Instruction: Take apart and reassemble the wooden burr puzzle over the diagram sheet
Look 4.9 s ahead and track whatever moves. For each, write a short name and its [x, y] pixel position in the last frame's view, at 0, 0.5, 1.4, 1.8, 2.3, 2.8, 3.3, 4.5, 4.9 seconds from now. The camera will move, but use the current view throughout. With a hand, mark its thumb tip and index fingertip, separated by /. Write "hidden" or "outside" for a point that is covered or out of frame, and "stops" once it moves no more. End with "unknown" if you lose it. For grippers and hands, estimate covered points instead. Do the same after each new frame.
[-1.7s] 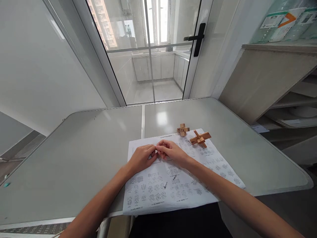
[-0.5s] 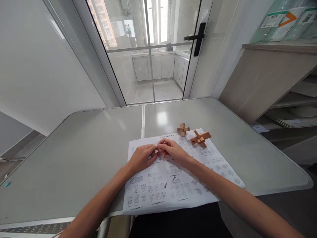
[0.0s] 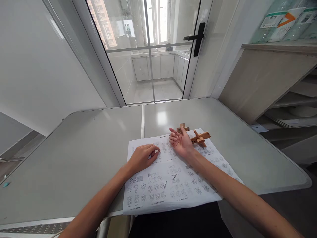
small light wooden burr puzzle: [183, 128] [170, 128] [152, 142] [153, 145] [152, 146] [152, 147] [151, 148] [152, 144] [153, 144]
left hand: [157, 153]/[159, 153] [158, 152]/[159, 151] [153, 143]/[154, 139] [154, 145]/[155, 147] [155, 146]/[153, 148] [155, 149]/[151, 148] [156, 150]/[152, 150] [150, 144]/[155, 145] [152, 144]/[157, 141]
right hand: [180, 122]/[173, 129] [167, 129]/[167, 139] [158, 143]/[158, 147] [158, 144]/[159, 149] [159, 145]/[157, 148] [158, 145]/[157, 149] [158, 147]/[157, 150] [154, 150]/[152, 153] [155, 148]/[154, 157]

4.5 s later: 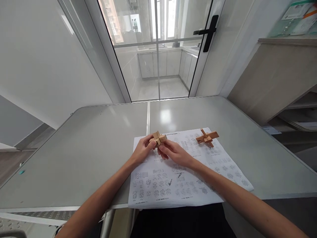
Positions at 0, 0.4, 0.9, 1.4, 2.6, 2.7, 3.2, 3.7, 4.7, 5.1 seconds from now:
left hand: [156, 140]/[161, 142] [159, 141]/[163, 138] [160, 146]/[162, 135] [165, 147]/[160, 131] [169, 156]/[163, 151] [168, 156]/[163, 151] [163, 148]/[159, 137] [162, 143]/[161, 144] [162, 144]/[164, 145] [159, 141]/[160, 143]
right hand: [160, 147]/[158, 149] [162, 144]/[159, 153] [161, 147]/[161, 153] [162, 143]/[163, 143] [162, 146]/[163, 145] [162, 146]/[163, 145] [165, 139]/[166, 142] [167, 135]/[168, 141] [168, 146]/[156, 138] [161, 147]/[159, 138]

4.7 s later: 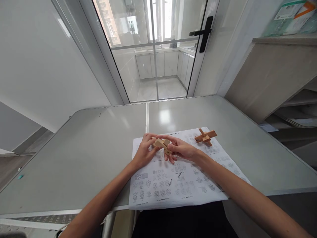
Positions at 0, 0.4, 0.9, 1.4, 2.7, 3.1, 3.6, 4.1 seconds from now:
small light wooden burr puzzle: [161, 145] [158, 141] [151, 139] [155, 142] [150, 141] [149, 141] [148, 141] [138, 139]
large brown wooden burr puzzle: [206, 138] [206, 138] [206, 138] [206, 138] [206, 138] [206, 138] [206, 138] [191, 126]
small light notched wooden piece: hidden hidden [167, 136] [161, 142] hidden hidden hidden hidden
left hand: [161, 145]/[163, 145] [158, 142]/[159, 144] [149, 137]/[145, 143] [156, 143]/[152, 141] [153, 141]/[152, 136] [153, 141]/[151, 137] [152, 142]/[150, 138] [154, 142]/[152, 135]
right hand: [167, 146]/[155, 139] [160, 148]/[158, 138] [165, 139]/[166, 134] [163, 142]/[163, 135] [182, 128]/[187, 122] [186, 126]/[193, 121] [189, 125]/[196, 123] [179, 126]/[181, 134]

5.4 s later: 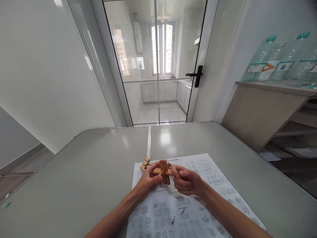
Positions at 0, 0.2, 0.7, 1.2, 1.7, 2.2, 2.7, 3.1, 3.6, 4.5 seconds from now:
large brown wooden burr puzzle: [164, 172] [162, 169] [162, 170] [162, 172] [162, 172] [164, 174] [163, 168] [165, 165] [165, 170] [164, 171]
left hand: [162, 179]/[168, 163] [161, 175]/[164, 159] [170, 184]/[161, 161] [171, 186]/[161, 162] [171, 186]/[162, 164] [171, 187]/[164, 165] [170, 182]/[158, 154] [168, 177]/[161, 157] [170, 181]/[163, 159] [169, 182]/[161, 160]
right hand: [180, 174]/[180, 177] [174, 168]/[173, 171] [168, 168]/[167, 169] [167, 168]/[166, 170] [167, 168]/[166, 171] [169, 164]/[169, 172] [171, 162]/[170, 169] [172, 162]/[171, 168] [171, 164]/[169, 169] [171, 168]/[168, 169]

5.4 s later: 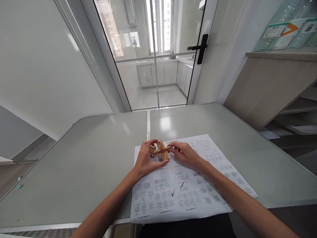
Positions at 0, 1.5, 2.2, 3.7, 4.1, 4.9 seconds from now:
small light wooden burr puzzle: [141, 147] [141, 147] [141, 147] [141, 147] [141, 147] [148, 152]
brown notched wooden slat: hidden hidden [157, 145] [154, 143] [164, 149] [164, 154]
brown wooden slat with oval slot: hidden hidden [158, 147] [166, 167] [181, 155] [174, 145]
left hand: [166, 161]/[159, 142] [166, 161]/[162, 144] [162, 155]/[151, 137] [155, 146]/[156, 149] [166, 151]/[164, 149] [157, 154]/[155, 150]
right hand: [169, 148]/[166, 151] [166, 158]/[162, 143] [168, 154]/[164, 143] [177, 153]/[173, 159] [182, 144]/[189, 150] [162, 163]/[161, 147]

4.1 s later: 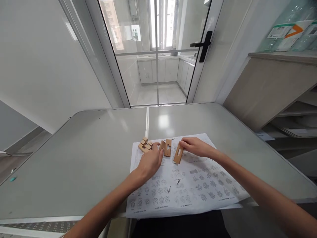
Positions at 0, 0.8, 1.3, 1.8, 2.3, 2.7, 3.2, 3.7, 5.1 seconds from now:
brown notched wooden slat: [162, 147] [161, 152] [153, 150] stops
brown wooden slat with C-shaped cutout: [168, 148] [166, 145] [158, 149] stops
brown wooden slat with oval slot: [178, 153] [172, 143] [168, 146] [164, 148] stops
small light notched wooden piece: hidden hidden hidden hidden hidden hidden [137, 150] [137, 149] [135, 131]
left hand: [164, 149]/[161, 146] [154, 151]/[153, 147] [151, 157]/[150, 139] [154, 161]/[151, 138] [151, 163]/[148, 139] [150, 160]/[146, 145] [147, 161]/[144, 146] [143, 160]/[140, 147] [132, 133]/[136, 131]
right hand: [180, 142]/[187, 149] [159, 161]/[159, 145] [155, 161]/[154, 143] [164, 158]/[160, 141] stops

